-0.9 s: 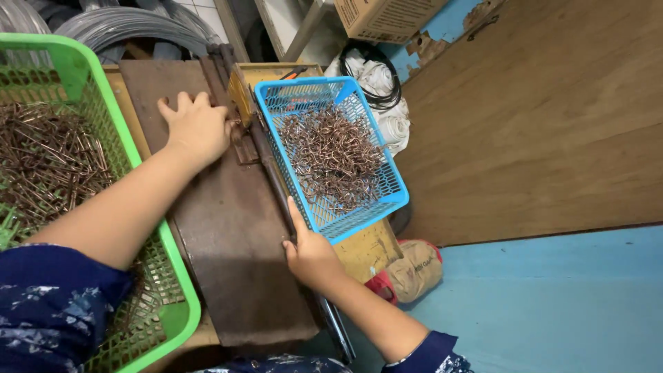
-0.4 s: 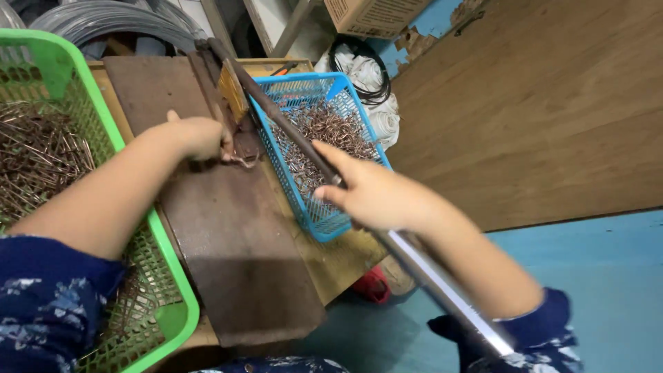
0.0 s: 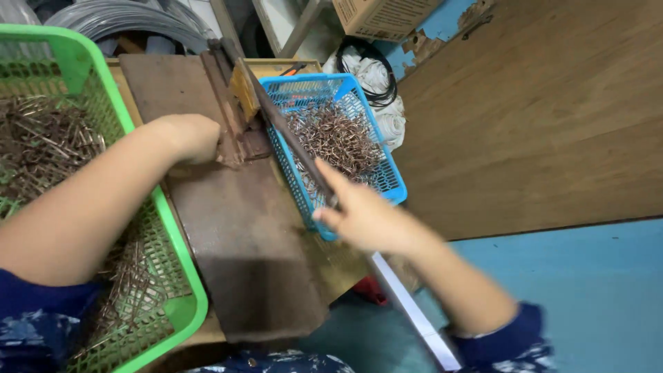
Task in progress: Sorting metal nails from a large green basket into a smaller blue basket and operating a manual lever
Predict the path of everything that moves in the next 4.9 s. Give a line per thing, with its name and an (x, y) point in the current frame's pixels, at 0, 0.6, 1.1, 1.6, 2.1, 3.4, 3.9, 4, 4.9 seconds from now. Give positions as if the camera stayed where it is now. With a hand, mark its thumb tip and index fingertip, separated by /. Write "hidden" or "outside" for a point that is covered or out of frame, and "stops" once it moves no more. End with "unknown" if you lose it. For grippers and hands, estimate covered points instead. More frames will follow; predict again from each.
long metal lever handle: (312, 169) (286, 200) (287, 200) (294, 178) (288, 180) (288, 188) (291, 188) (291, 187) (306, 177)
small bunch of copper-colored nails: hidden hidden hidden hidden hidden outside (8, 177) (7, 167) (232, 120)
left hand: (223, 156)/(213, 154) (241, 120)/(240, 87) (252, 202)/(264, 187) (102, 153)/(104, 127) (63, 230)/(66, 180) outside (23, 145)/(43, 148) (40, 166)/(34, 142) (205, 120)/(207, 123)
right hand: (320, 220)/(317, 162) (285, 240)/(293, 193) (287, 237)/(296, 194) (294, 210)/(301, 170) (291, 215)/(297, 175) (289, 224)/(295, 182) (290, 222)/(297, 181) (291, 222)/(297, 181) (310, 223)/(311, 171)

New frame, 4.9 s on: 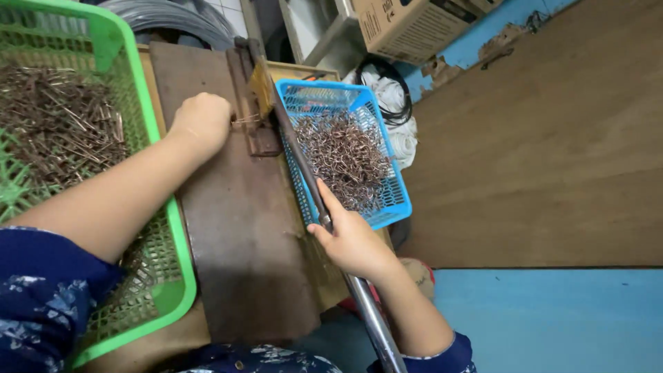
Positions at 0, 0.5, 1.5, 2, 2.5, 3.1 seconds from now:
long metal lever handle: (311, 184) (304, 189) (290, 193) (289, 196) stops
small bunch of copper-colored nails: (245, 121) (266, 115) stops
left hand: (219, 119)/(220, 122) (253, 125)/(254, 118) (335, 193)/(340, 163) (337, 197)/(335, 169) stops
right hand: (310, 231)/(317, 179) (304, 236)/(311, 188) (288, 235)/(297, 207) (288, 239)/(302, 209) (287, 237)/(302, 215) (292, 240)/(298, 219)

